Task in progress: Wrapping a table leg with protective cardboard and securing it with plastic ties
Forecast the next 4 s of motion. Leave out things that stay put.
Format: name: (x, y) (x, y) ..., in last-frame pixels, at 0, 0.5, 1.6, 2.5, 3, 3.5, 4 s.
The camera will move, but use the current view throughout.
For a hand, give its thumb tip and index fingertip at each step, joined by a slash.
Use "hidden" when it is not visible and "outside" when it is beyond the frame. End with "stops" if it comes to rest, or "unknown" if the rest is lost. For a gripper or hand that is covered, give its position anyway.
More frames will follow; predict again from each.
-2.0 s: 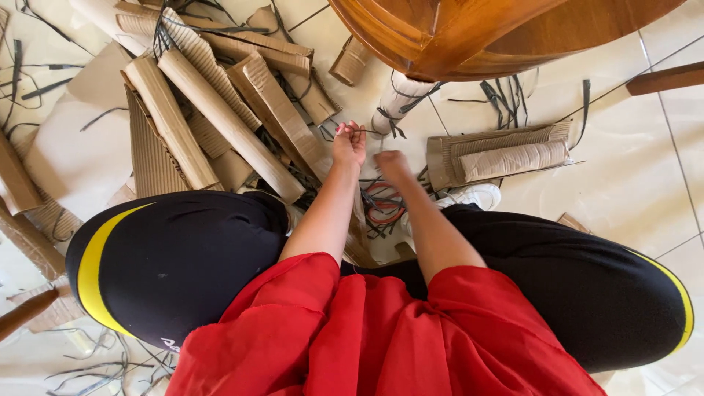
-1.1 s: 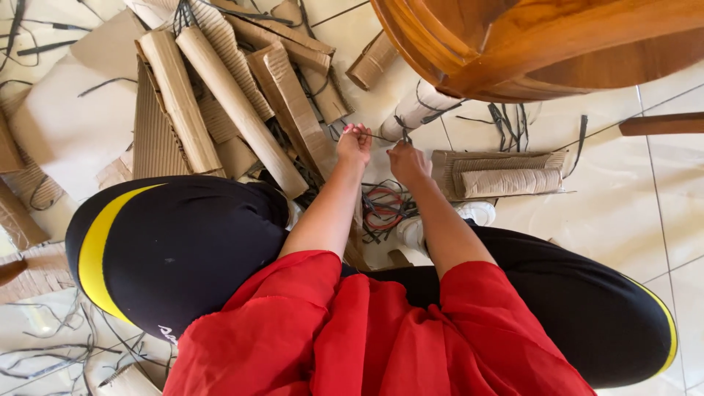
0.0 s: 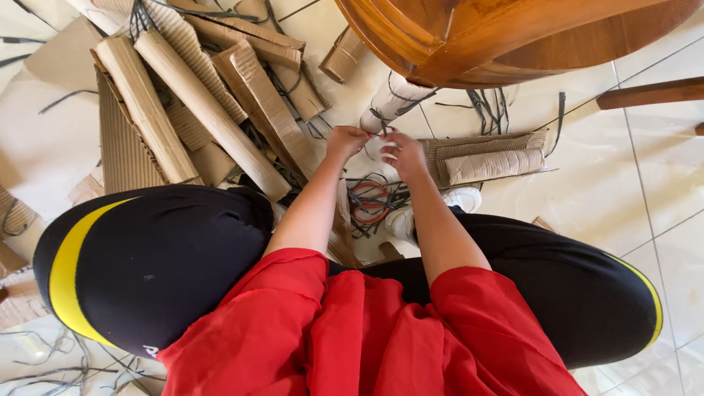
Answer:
right hand: (389, 136)/(387, 134) (365, 159)/(366, 167) (378, 138)/(378, 138) (377, 143)/(377, 137) (374, 146)/(376, 139) (371, 137)/(379, 136) (370, 135)/(376, 134)

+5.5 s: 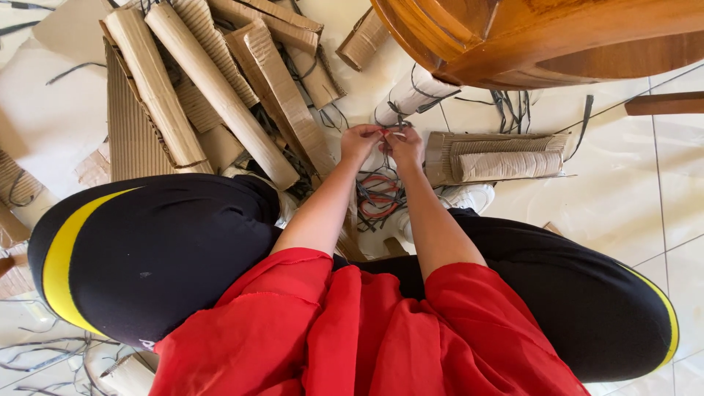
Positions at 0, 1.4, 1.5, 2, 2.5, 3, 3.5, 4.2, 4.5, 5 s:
left hand: (381, 134)/(379, 129) (375, 120)/(377, 122) (374, 119)/(376, 120) (391, 132)/(386, 129) (385, 124)/(385, 124) (388, 133)/(386, 131) (385, 130)/(381, 128) (381, 129)/(377, 129) (380, 128)/(376, 127) (346, 141)/(346, 138)
right hand: (389, 132)/(392, 128) (409, 127)/(405, 129) (410, 131)/(406, 130) (409, 133)/(405, 140) (406, 130)/(405, 146) (401, 137)/(401, 142) (370, 152)/(367, 150) (371, 153)/(370, 160) (371, 152)/(369, 155) (370, 166)/(371, 167)

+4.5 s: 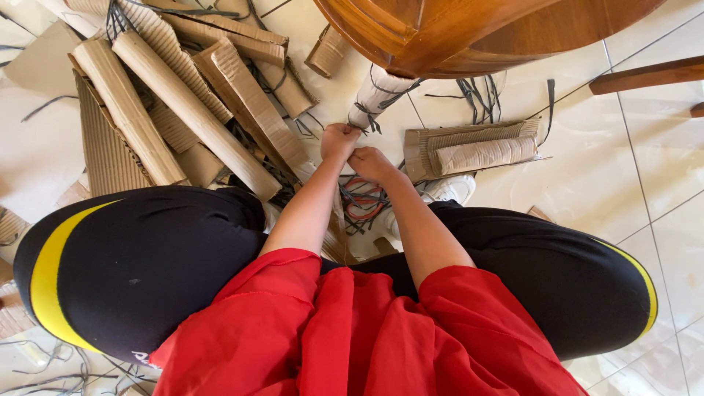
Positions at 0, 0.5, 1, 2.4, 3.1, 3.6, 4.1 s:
black plastic tie: (354, 131) (355, 144) (364, 136) (362, 172) stops
left hand: (358, 134)/(354, 134) (328, 151)/(328, 148) (322, 142)/(331, 147) outside outside outside outside
right hand: (350, 157)/(349, 161) (354, 173)/(356, 174) (362, 162)/(358, 161) (349, 150)/(376, 172) (443, 132)/(441, 142) (443, 129)/(444, 137) (425, 109)/(428, 97)

